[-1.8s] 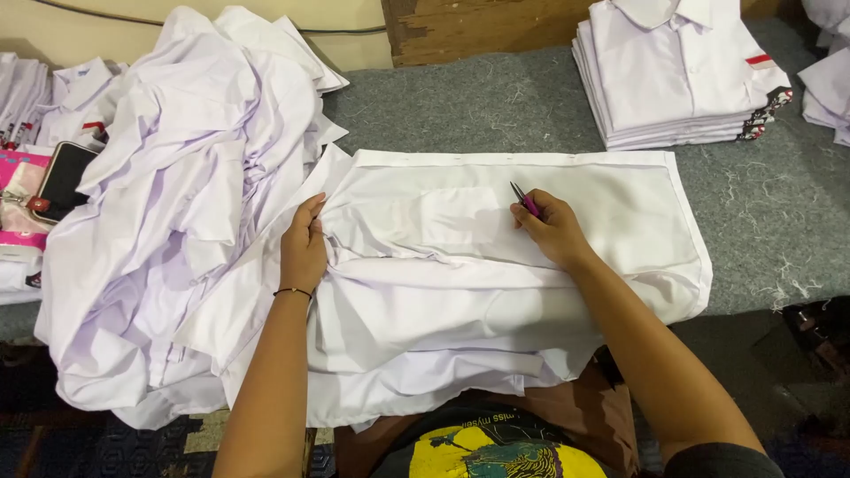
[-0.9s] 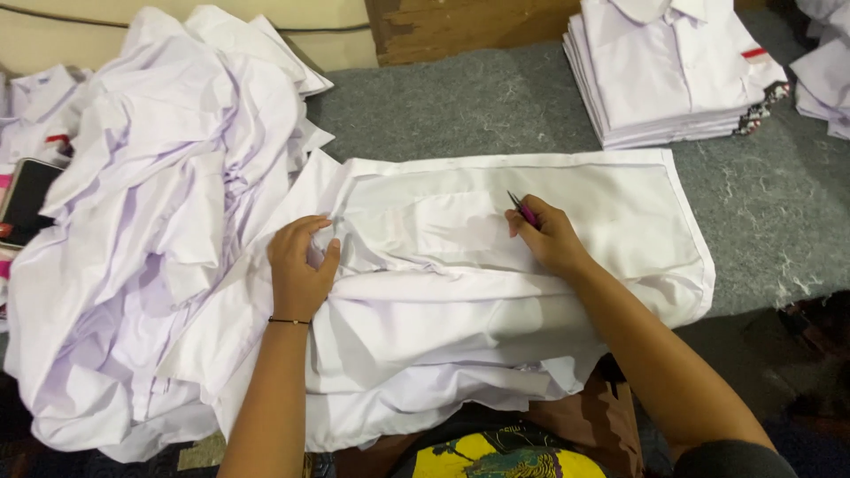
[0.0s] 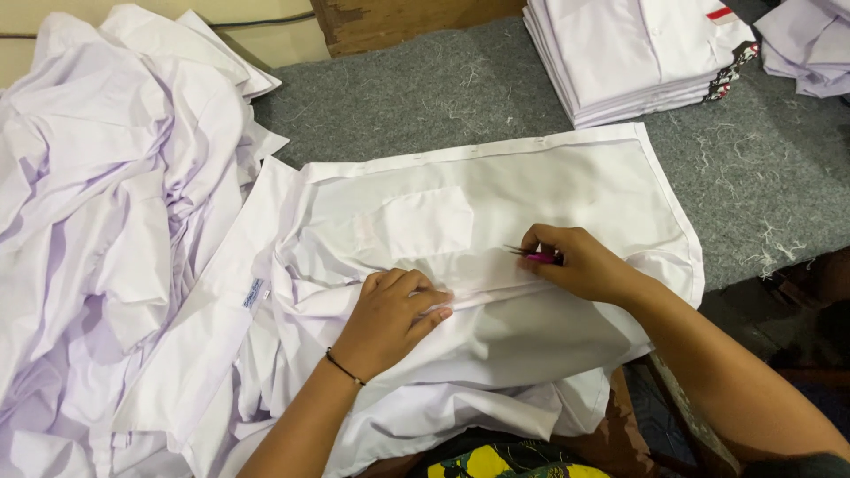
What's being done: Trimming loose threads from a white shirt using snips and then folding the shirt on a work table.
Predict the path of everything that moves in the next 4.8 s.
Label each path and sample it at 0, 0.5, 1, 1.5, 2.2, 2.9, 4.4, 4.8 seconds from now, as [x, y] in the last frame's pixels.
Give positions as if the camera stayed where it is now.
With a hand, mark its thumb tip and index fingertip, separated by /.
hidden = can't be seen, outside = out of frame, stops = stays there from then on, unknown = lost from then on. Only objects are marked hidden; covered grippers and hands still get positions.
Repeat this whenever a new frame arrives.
pink-handled thread snips: [534, 255] [551, 136] [554, 120] [548, 56] [581, 138] [652, 192] [546, 218] [644, 175]
white collared shirt: [445, 303] [451, 292] [451, 276] [442, 256] [441, 249] [441, 255] [437, 258] [436, 262]
left hand: [445, 311]/[446, 304] [338, 185]/[307, 151] [315, 151]/[304, 154] [283, 148]/[271, 153] [455, 225]/[451, 188] [411, 277]/[411, 245] [523, 277]/[521, 243] [517, 277]/[519, 242]
right hand: [531, 265]/[525, 255] [546, 139]/[546, 132] [560, 139]/[560, 129] [562, 67]/[562, 62] [573, 147]/[590, 146] [635, 200]/[660, 207] [539, 230]/[554, 219] [619, 180]/[630, 174]

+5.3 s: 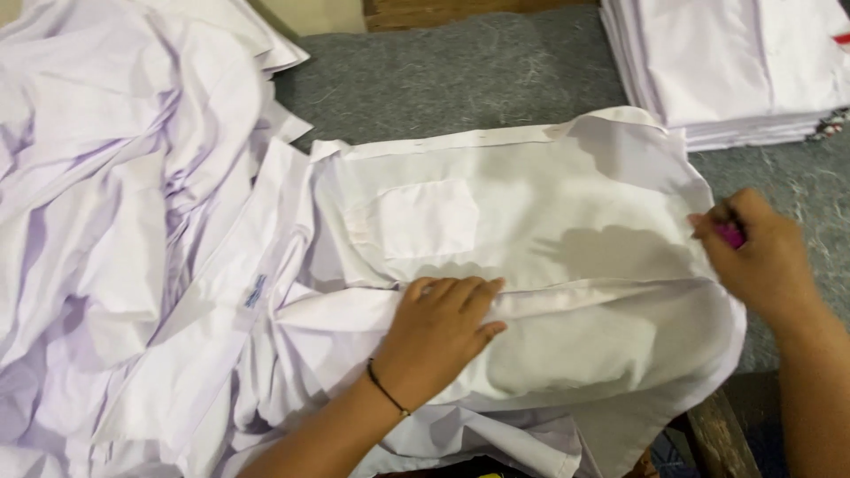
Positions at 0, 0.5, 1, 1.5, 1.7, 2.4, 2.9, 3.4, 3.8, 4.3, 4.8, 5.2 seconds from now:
pink-handled thread snips: [726, 232] [515, 259] [426, 281] [379, 264] [379, 259] [375, 255] [362, 257] [370, 265] [383, 263] [375, 262] [390, 235] [386, 241]
white collared shirt: [471, 305] [455, 302] [441, 313] [429, 294] [429, 285] [416, 287] [426, 288] [422, 287] [428, 288] [423, 281] stops
left hand: [503, 329]/[500, 283] [394, 305]/[393, 284] [353, 302]/[357, 298] [356, 296]/[347, 283] [356, 291]/[353, 283] [327, 280]/[327, 292] [325, 299]/[314, 283] [329, 297]/[329, 292] [327, 295]/[329, 294] [323, 287]/[325, 292] [368, 276]/[363, 249] [367, 273]/[354, 238]
right hand: [696, 223]/[717, 228] [506, 270]/[499, 257] [422, 294]/[422, 284] [371, 288]/[374, 279] [373, 284]/[380, 269] [363, 276]/[376, 270] [362, 273]/[366, 262] [366, 287]/[365, 269] [384, 282]/[382, 271] [373, 288]/[374, 270] [386, 259]/[387, 248] [381, 273]/[385, 250]

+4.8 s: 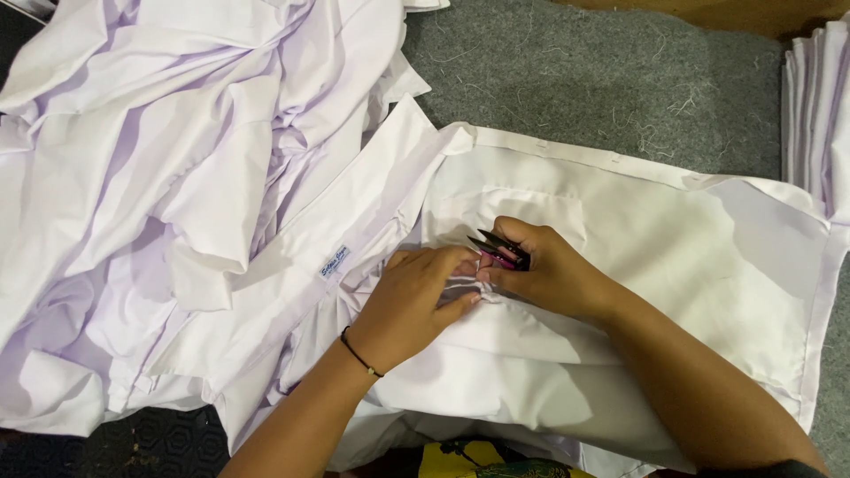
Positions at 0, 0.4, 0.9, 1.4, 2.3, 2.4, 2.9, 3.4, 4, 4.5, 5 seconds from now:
pink-handled thread snips: [501, 251] [497, 258] [515, 239] [513, 270] [511, 271] [512, 271] [516, 267] [520, 264] [516, 268] [515, 268] [519, 251]
left hand: [475, 294]/[475, 263] [468, 286]/[464, 245] [475, 293]/[474, 286] [478, 287]/[475, 282] [477, 287]/[474, 284] [477, 288]/[474, 285] [478, 287]/[474, 285] [479, 288]/[475, 283] [476, 285]/[476, 283] [478, 285]/[475, 283] [481, 286]/[481, 278]
right hand: [488, 275]/[495, 265] [483, 290]/[494, 268] [495, 260]/[514, 248] [499, 295]/[503, 275] [490, 286]/[498, 274] [490, 286]/[498, 274] [497, 279]/[500, 273] [503, 276]/[501, 267] [494, 281]/[494, 272] [496, 280]/[493, 271] [505, 262]/[504, 257]

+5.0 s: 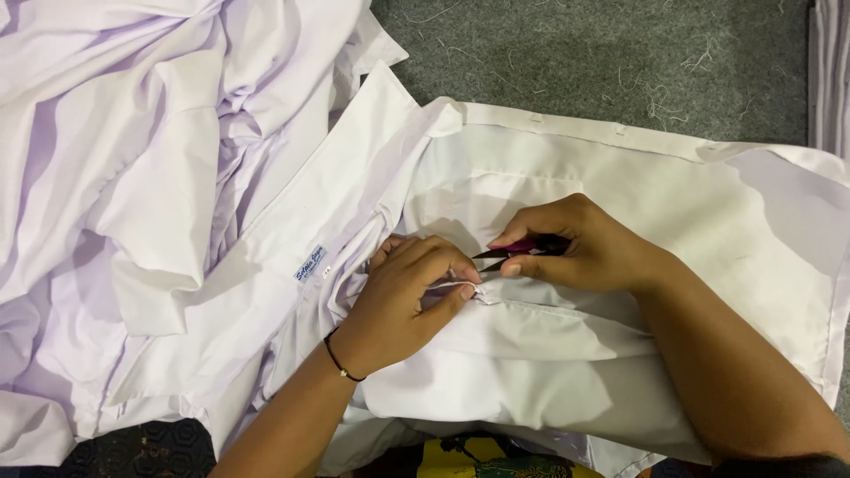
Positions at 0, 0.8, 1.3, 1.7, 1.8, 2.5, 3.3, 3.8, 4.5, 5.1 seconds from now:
pink-handled thread snips: [515, 250] [526, 234] [527, 236] [527, 235] [527, 235] [528, 224] [527, 184] [516, 190] stops
left hand: [473, 290]/[473, 280] [455, 266]/[463, 269] [484, 305]/[487, 286] [488, 303]/[491, 296] [487, 301]/[492, 298] [496, 304]/[492, 303] [359, 215]/[365, 201] [378, 217]/[370, 209] [374, 223]/[372, 222] [370, 209]/[361, 213]
right hand: [500, 263]/[498, 257] [510, 235]/[508, 236] [510, 240]/[508, 241] [510, 240]/[505, 241] [509, 241]/[504, 238] [513, 226]/[507, 225] [530, 180]/[517, 181] [519, 186]/[507, 188] stops

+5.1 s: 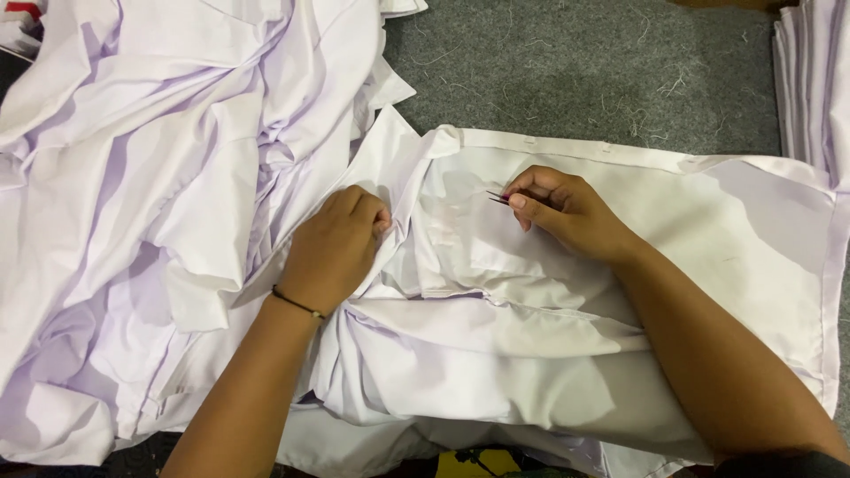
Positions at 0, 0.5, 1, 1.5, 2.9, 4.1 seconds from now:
pink-handled thread snips: [513, 199] [483, 220] [412, 220] [413, 224] [531, 108] [589, 109]
white collared shirt: [534, 309] [527, 309] [526, 311] [522, 307] [525, 309] [586, 319]
left hand: [385, 223]/[377, 226] [383, 236]/[375, 209] [365, 219]/[365, 224] [375, 227]/[371, 229] [345, 211]/[355, 233] [318, 166]/[303, 158]
right hand: [516, 196]/[505, 202] [470, 229]/[469, 211] [408, 229]/[413, 210] [409, 232]/[411, 215] [513, 109]/[521, 100] outside

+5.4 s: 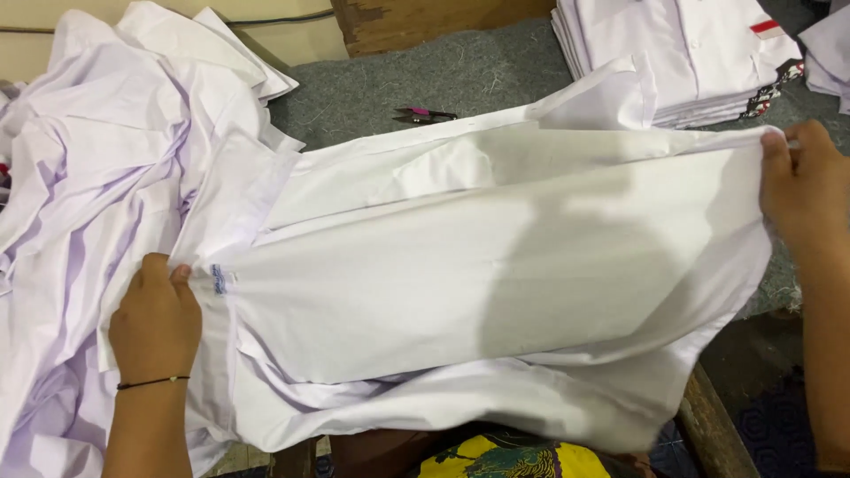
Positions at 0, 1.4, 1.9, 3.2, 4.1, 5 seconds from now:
white collared shirt: [458, 272] [471, 255] [468, 254] [471, 247] stops
left hand: [177, 273]/[168, 275] [422, 274]/[414, 232] [425, 274]/[415, 234] [427, 277]/[418, 234] [426, 275]/[418, 233] [485, 224]/[478, 190]
right hand: [772, 134]/[783, 147] [514, 265]/[519, 219] [578, 241]/[591, 199] [675, 267]/[703, 225] [654, 286]/[662, 236] [555, 169]/[549, 154]

